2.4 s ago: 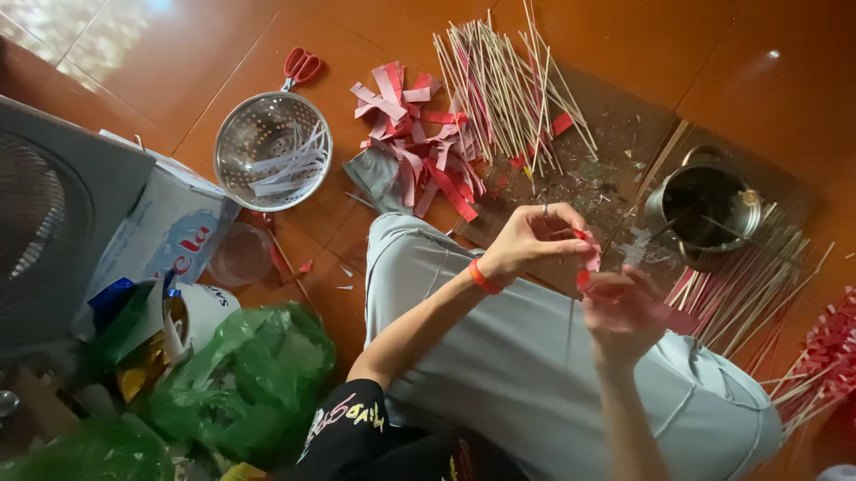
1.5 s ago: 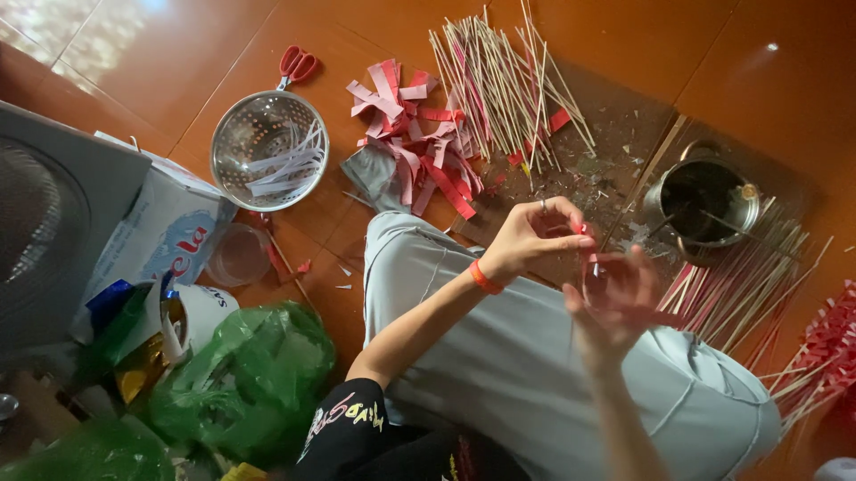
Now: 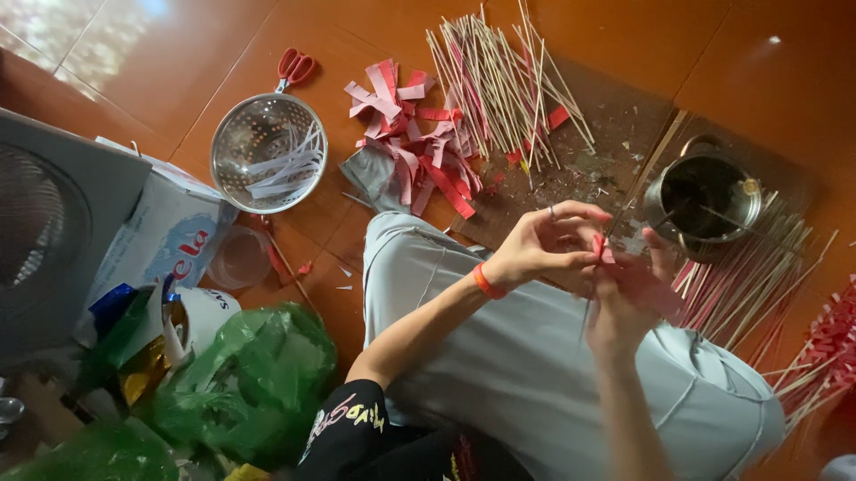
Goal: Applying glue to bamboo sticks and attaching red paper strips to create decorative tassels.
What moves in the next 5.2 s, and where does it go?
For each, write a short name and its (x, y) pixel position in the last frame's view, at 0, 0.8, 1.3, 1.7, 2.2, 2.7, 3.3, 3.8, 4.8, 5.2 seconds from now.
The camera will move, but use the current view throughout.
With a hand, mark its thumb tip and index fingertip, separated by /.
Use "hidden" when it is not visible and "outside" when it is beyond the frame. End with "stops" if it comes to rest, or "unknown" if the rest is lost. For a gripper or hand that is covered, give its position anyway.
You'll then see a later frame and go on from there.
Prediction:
thin bamboo stick: (591, 286) (595, 283) (602, 286) (679, 280) (690, 280) (682, 268) (681, 255) (688, 245) (688, 221) (697, 220)
red fringed paper strip: (631, 278) (641, 294) (649, 291) (733, 297) (750, 296) (746, 281) (740, 257) (733, 240) (715, 225) (723, 225)
left hand: (591, 260)/(607, 218) (595, 252)/(604, 235) (597, 250)/(609, 245) (627, 346)/(640, 358) (622, 328)/(637, 330) (620, 317)/(634, 315) (617, 307)/(628, 304) (610, 298)/(622, 291) (598, 270)/(612, 259) (598, 260)/(609, 254)
right hand: (600, 269)/(651, 235) (611, 264)/(663, 246) (616, 265)/(684, 237) (702, 260)/(780, 243) (730, 266)/(743, 262) (716, 263)/(789, 244) (718, 261)/(774, 242) (717, 266)/(766, 240) (685, 267)/(714, 243) (687, 267)/(713, 244)

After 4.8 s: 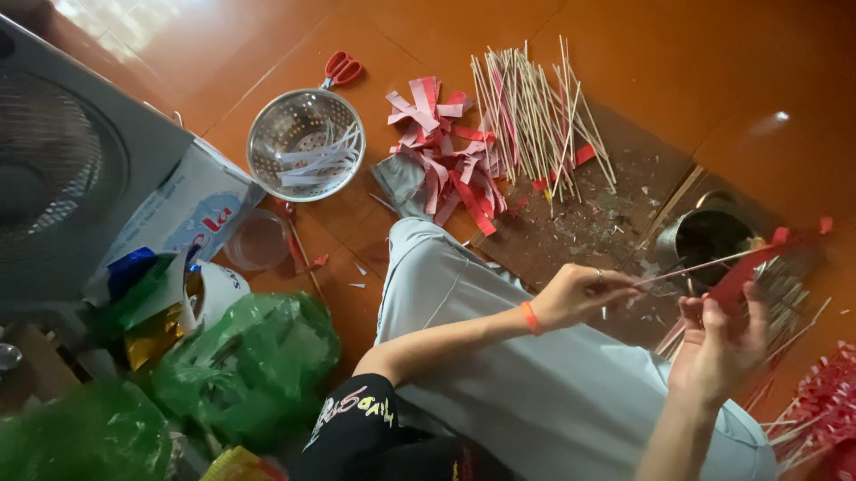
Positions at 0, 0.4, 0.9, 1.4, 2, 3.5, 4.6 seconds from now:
thin bamboo stick: (722, 261) (732, 261) (729, 259) (704, 268) (705, 260) (737, 277) (698, 263)
red fringed paper strip: (746, 270) (755, 271) (750, 272) (736, 282) (733, 273) (769, 276) (727, 261)
left hand: (627, 294)/(642, 287) (629, 286)/(640, 282) (628, 285)/(635, 279) (624, 284)/(630, 278) (624, 283)/(631, 278) (635, 296)/(643, 294) (620, 289)/(623, 288)
right hand: (711, 305)/(742, 287) (714, 306)/(742, 287) (705, 303)/(731, 286) (695, 303)/(713, 288) (696, 304)/(733, 287) (698, 303)/(728, 286) (676, 293)/(710, 275)

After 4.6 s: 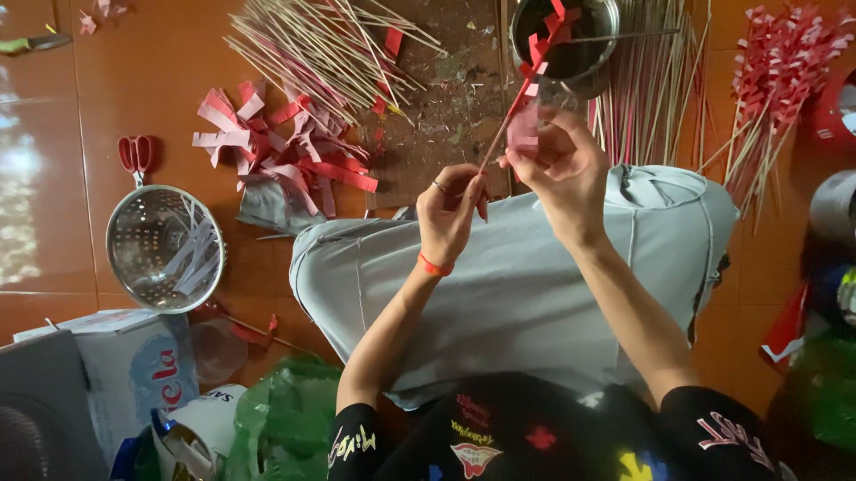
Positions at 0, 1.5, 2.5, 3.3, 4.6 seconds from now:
thin bamboo stick: (518, 104) (527, 119) (545, 104) (554, 110) (562, 103)
red fringed paper strip: (532, 87) (543, 97) (557, 92) (570, 83) (578, 76)
left hand: (479, 179)/(483, 175) (487, 184)/(488, 177) (490, 180)/(489, 172) (502, 188)/(511, 172) (505, 188)/(507, 173)
right hand: (514, 155)/(531, 111) (513, 159)/(529, 118) (515, 149)/(542, 112) (536, 143)/(556, 106) (537, 147)/(559, 103)

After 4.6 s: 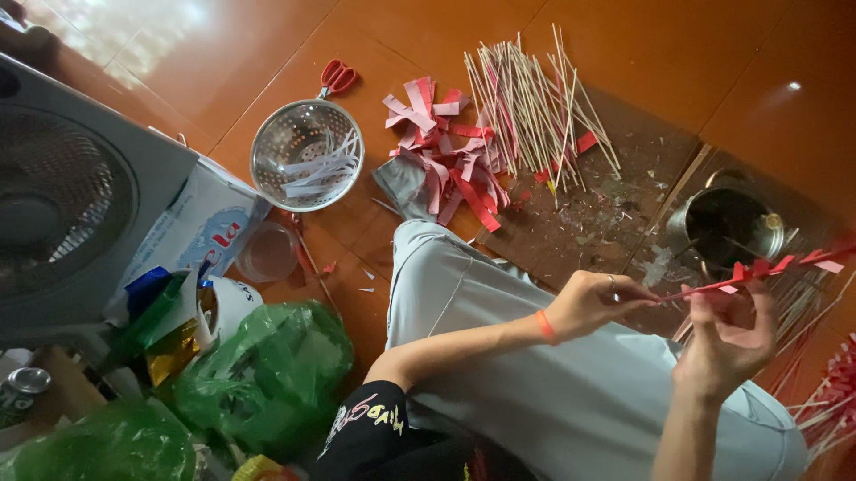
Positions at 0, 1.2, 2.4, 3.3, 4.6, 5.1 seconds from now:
thin bamboo stick: (746, 277) (747, 282) (708, 271) (626, 209) (572, 208) (570, 209)
red fringed paper strip: (776, 267) (779, 272) (727, 266) (652, 167) (575, 165) (561, 162)
left hand: (646, 306)/(654, 296) (627, 276)/(651, 248) (634, 290)/(655, 273) (606, 230)/(613, 219) (568, 212)/(581, 210) (574, 217)/(579, 221)
right hand: (700, 294)/(742, 275) (704, 293)/(732, 283) (661, 292)/(704, 267) (551, 312)/(561, 286) (569, 321)/(536, 314) (584, 317)/(572, 298)

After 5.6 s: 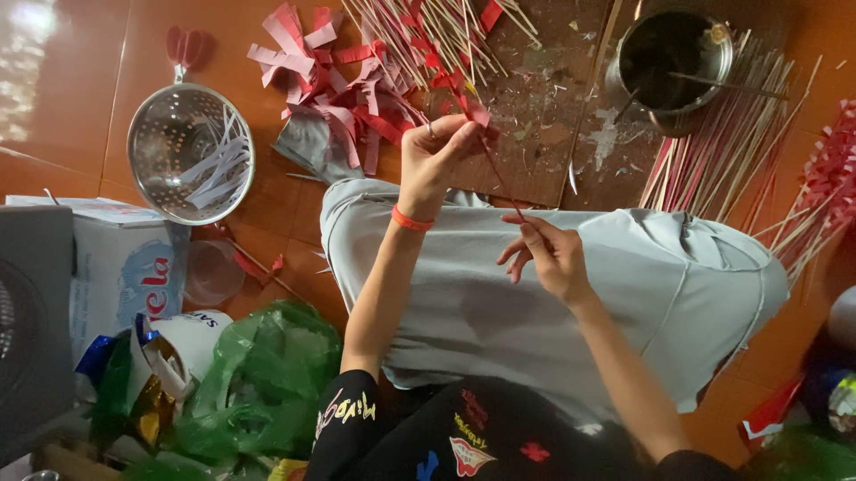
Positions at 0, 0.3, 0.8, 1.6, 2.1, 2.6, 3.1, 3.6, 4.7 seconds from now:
thin bamboo stick: (465, 114) (454, 121) (457, 122) (482, 116) (487, 119) (480, 115) (487, 121) (485, 119) (436, 88)
red fringed paper strip: (439, 67) (415, 70) (429, 71) (470, 69) (466, 57) (451, 55) (461, 50) (457, 55) (397, 37)
left hand: (470, 127)/(482, 125) (458, 122)/(470, 124) (465, 134)/(475, 136) (482, 136)/(489, 133) (485, 126)/(493, 122) (475, 119)/(488, 113) (480, 122)/(493, 116) (476, 119)/(489, 111) (431, 100)/(451, 91)
right hand: (525, 227)/(504, 221) (598, 185)/(562, 179) (670, 36)/(659, 67) (654, 33)/(667, 66) (641, 55)/(628, 39) (515, 153)/(495, 115) (506, 157)/(489, 120) (503, 160)/(497, 116) (489, 165)/(488, 117)

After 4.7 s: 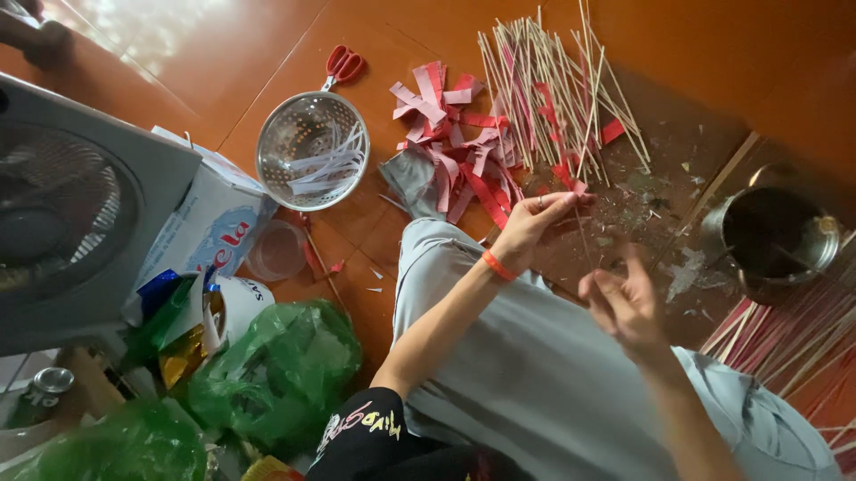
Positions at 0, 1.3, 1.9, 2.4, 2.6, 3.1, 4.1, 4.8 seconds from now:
thin bamboo stick: (572, 190) (568, 189) (823, 270) outside hidden hidden hidden hidden
red fringed paper strip: (556, 140) (550, 129) (852, 221) outside hidden hidden hidden hidden
plain bamboo stick: hidden hidden hidden hidden hidden hidden outside (770, 266)
left hand: (565, 198)/(584, 197) (565, 198)/(577, 203) (595, 221)/(607, 226) (604, 236)/(606, 244) (605, 239)/(610, 246) (582, 247)/(589, 249) (565, 249)/(578, 252) (566, 266)/(577, 263)
right hand: (601, 272)/(612, 230) (611, 271)/(604, 233) (821, 334)/(854, 312) (849, 454)/outside (786, 418)/(813, 411) (731, 356)/(765, 347) outside (756, 270)/(764, 268)

